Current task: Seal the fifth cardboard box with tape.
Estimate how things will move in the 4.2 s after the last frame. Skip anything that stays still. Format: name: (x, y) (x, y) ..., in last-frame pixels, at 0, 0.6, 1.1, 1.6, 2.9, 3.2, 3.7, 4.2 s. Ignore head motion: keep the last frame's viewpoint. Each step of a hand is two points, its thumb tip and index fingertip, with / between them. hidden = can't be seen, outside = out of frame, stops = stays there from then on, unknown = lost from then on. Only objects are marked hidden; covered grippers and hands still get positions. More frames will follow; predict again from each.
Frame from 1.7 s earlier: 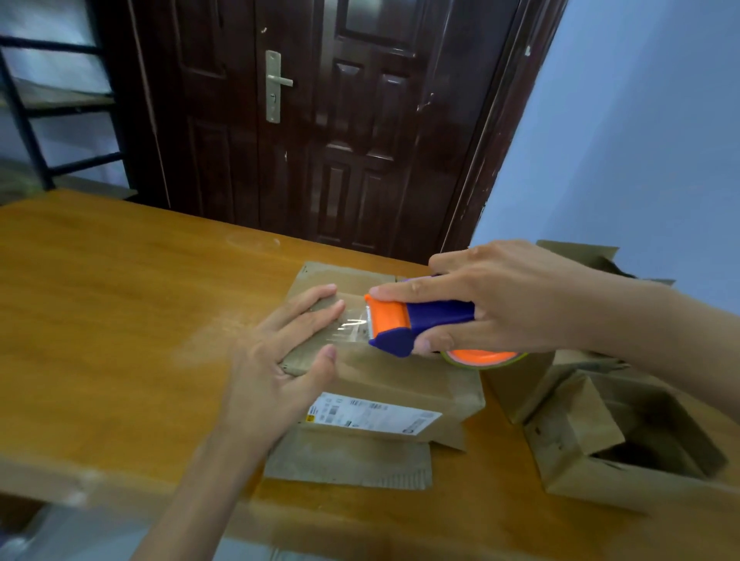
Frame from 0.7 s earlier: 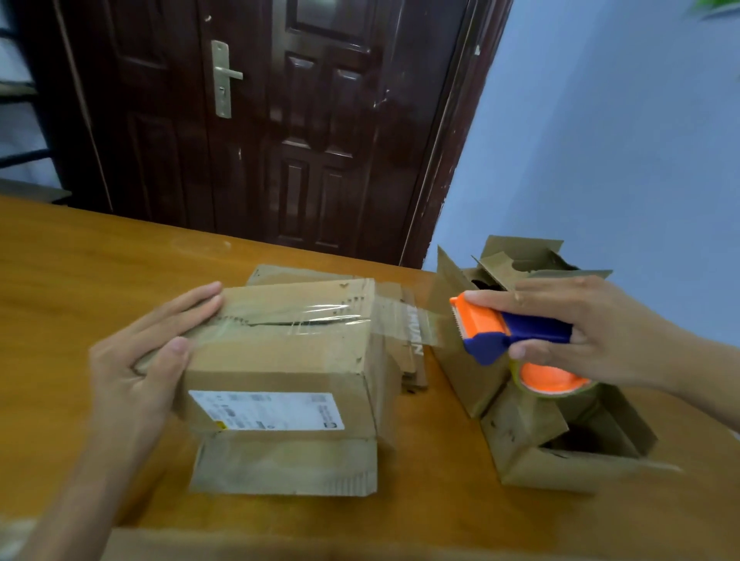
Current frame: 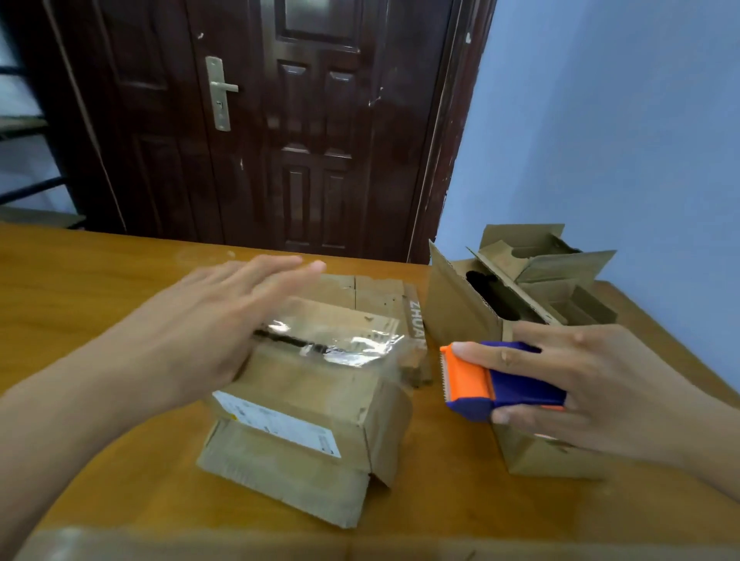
small cardboard box with shipping label: (314, 387) (329, 403) (326, 418) (318, 425) (310, 422) stops
orange and blue tape dispenser: (509, 379) hidden hidden (554, 465) (420, 451) (461, 441) (464, 424) (464, 424)
left hand: (246, 336)/(320, 280) (378, 442)/(365, 339) (383, 442)/(383, 312) (373, 456)/(404, 346) (378, 453)/(407, 356) (382, 440)/(401, 341) (390, 425)/(377, 331) (231, 391)/(254, 358)

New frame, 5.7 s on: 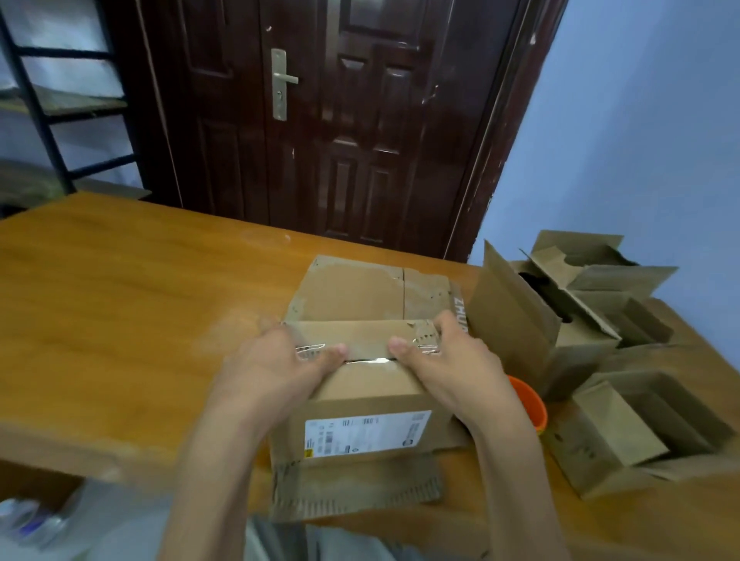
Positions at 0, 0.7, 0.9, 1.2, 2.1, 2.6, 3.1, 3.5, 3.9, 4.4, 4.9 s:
small cardboard box with shipping label: (364, 396) (326, 397) (328, 371) (359, 367) (378, 349) (379, 338) stops
orange and blue tape dispenser: (523, 405) (523, 405) (523, 405) (523, 405) (505, 397) (530, 454) (499, 468) (485, 442) (515, 378) (514, 353) (495, 372)
left hand: (345, 340)/(286, 345) (269, 347)/(297, 341) (321, 397)/(321, 351) (383, 413)/(364, 359) (391, 381)/(379, 328) (446, 366)/(464, 375) (441, 395)/(443, 388) (367, 353)/(369, 361) (318, 334)/(314, 337) (308, 342)/(310, 348) (324, 358)/(327, 368)
right hand: (385, 332)/(424, 329) (358, 299)/(359, 329) (328, 283)/(325, 296) (365, 269)/(361, 275) (478, 391)/(511, 352) (551, 468)/(531, 389) (509, 471)/(492, 410) (501, 440)/(470, 369) (521, 363)/(495, 331) (519, 338)/(495, 322) (482, 342)/(471, 347)

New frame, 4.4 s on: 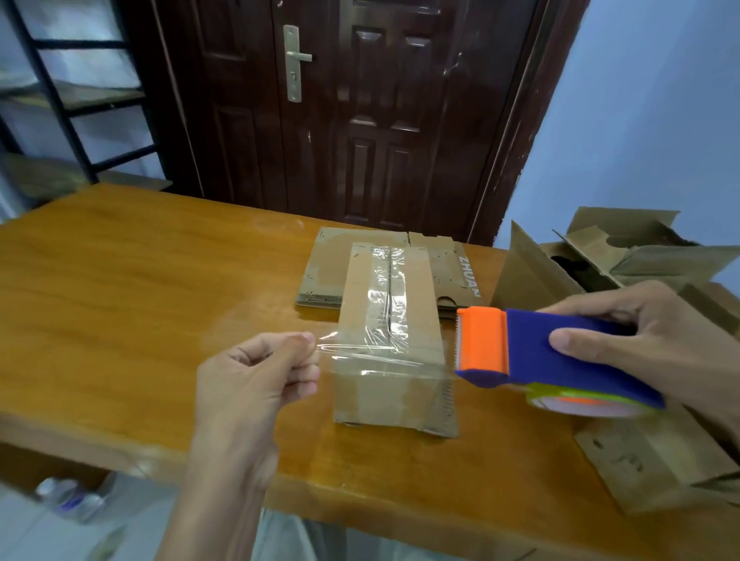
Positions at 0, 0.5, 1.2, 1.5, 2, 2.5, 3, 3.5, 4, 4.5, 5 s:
small cardboard box with shipping label: (390, 333) (390, 333) (394, 332) (402, 335) (410, 345) (412, 347) (420, 354) (425, 359) (413, 362) stops
orange and blue tape dispenser: (553, 359) (527, 377) (525, 390) (540, 389) (575, 393) (555, 383) (498, 413) (503, 394) (506, 419) stops
left hand: (312, 338)/(314, 346) (332, 355)/(335, 367) (334, 346)/(341, 350) (415, 352)/(432, 328) (407, 360)/(432, 334) (407, 357)/(432, 333) (422, 361)/(444, 339) (410, 348)/(434, 317) (381, 342)/(403, 330) (362, 346)/(381, 332) (367, 375)/(380, 334)
right hand: (558, 338)/(528, 319) (511, 341)/(498, 346) (555, 372)/(509, 353) (532, 369)/(518, 351) (559, 366)/(541, 357) (511, 350)/(521, 353) (464, 385)/(489, 363) (489, 381)/(498, 355) (458, 360)/(430, 334) (469, 362)/(437, 340) (459, 377)/(442, 342)

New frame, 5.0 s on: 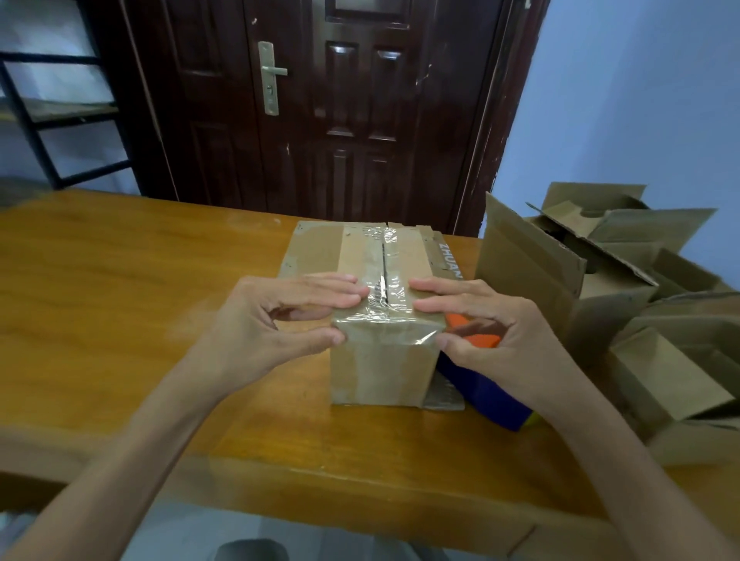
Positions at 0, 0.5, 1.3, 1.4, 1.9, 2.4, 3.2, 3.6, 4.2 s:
small cardboard box with shipping label: (385, 316) (384, 316) (384, 315) (384, 316) (383, 321) (329, 341) (280, 353) (302, 359) (367, 300)
orange and blue tape dispenser: (486, 376) (486, 376) (486, 376) (486, 376) (486, 376) (486, 376) (439, 319) (466, 294) (495, 296)
left hand: (340, 339)/(353, 296) (358, 301)/(357, 295) (365, 324)/(361, 294) (351, 324)/(359, 296) (355, 334)/(367, 305) (449, 420)/(456, 385) (205, 328)/(254, 301) (290, 399)/(307, 300) (335, 228)/(335, 186)
right hand: (438, 335)/(419, 301) (425, 314)/(417, 301) (408, 322)/(411, 293) (423, 323)/(412, 294) (429, 327)/(416, 311) (309, 329)/(362, 266) (416, 330)/(439, 328) (456, 325)/(468, 329) (528, 338)/(516, 342)

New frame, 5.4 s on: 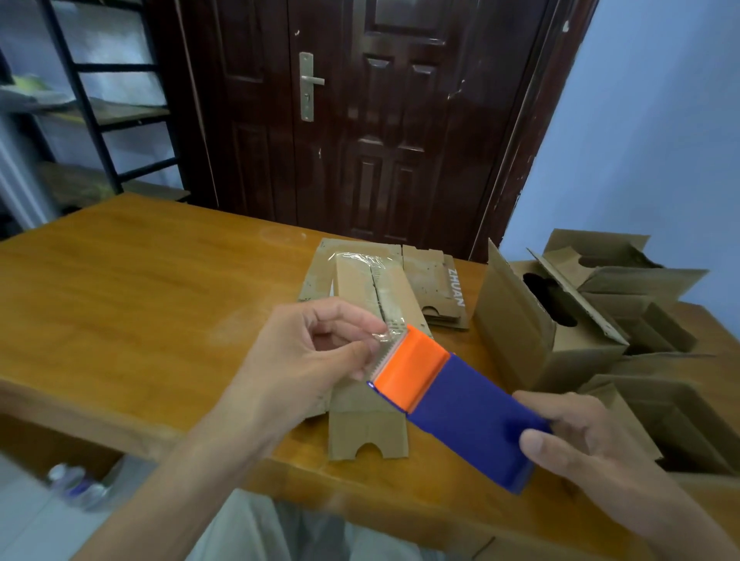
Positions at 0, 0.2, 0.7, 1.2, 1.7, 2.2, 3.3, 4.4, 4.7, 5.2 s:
small cardboard box with shipping label: (368, 341) (368, 341) (368, 341) (368, 341) (368, 341) (368, 341) (352, 327) (331, 338) (331, 342) (339, 341)
orange and blue tape dispenser: (460, 408) (457, 386) (519, 338) (515, 327) (514, 320) (507, 329) (458, 362) (427, 374) (399, 357) (433, 376)
left hand: (370, 350)/(381, 338) (357, 338)/(364, 325) (358, 334)/(347, 315) (355, 323)/(351, 319) (323, 315)/(312, 304) (327, 335)/(316, 324) (382, 370)/(371, 319) (326, 372)/(338, 336) (341, 375)/(344, 339) (367, 379)/(362, 343)
right hand: (507, 428)/(482, 432) (511, 406)/(485, 401) (521, 292)/(521, 327) (533, 295)/(534, 329) (523, 292)/(524, 323) (507, 303)/(512, 327) (466, 341)/(472, 358) (427, 408)/(412, 325) (405, 378)/(374, 302) (405, 396)/(418, 336)

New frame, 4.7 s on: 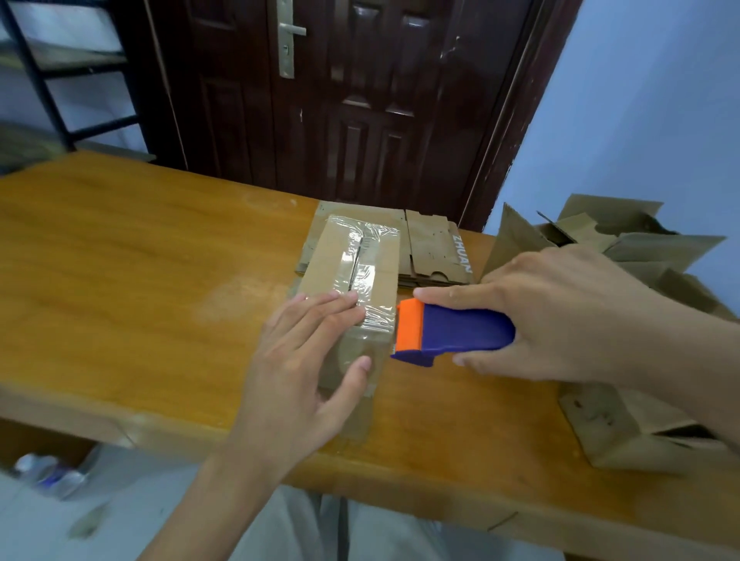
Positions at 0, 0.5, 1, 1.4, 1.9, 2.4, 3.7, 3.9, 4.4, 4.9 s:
small cardboard box with shipping label: (350, 315) (359, 315) (365, 317) (359, 310) (359, 315) (360, 317) (361, 319) (362, 319) (362, 317) (363, 325)
orange and blue tape dispenser: (457, 331) (459, 350) (464, 355) stops
left hand: (363, 352)/(363, 311) (394, 356)/(382, 316) (322, 309)/(369, 306) (322, 292)/(367, 289) (311, 323)/(333, 293) (317, 326)/(328, 295) (359, 324)/(333, 310) (346, 324)/(338, 298) stops
right hand: (452, 355)/(406, 268) (424, 372)/(437, 308) (414, 311)/(378, 289) (413, 295)/(371, 282) (417, 317)/(393, 295) (413, 324)/(395, 293) (377, 319)/(389, 305) (388, 319)/(389, 305) (387, 312)/(390, 306) (374, 317)/(385, 306)

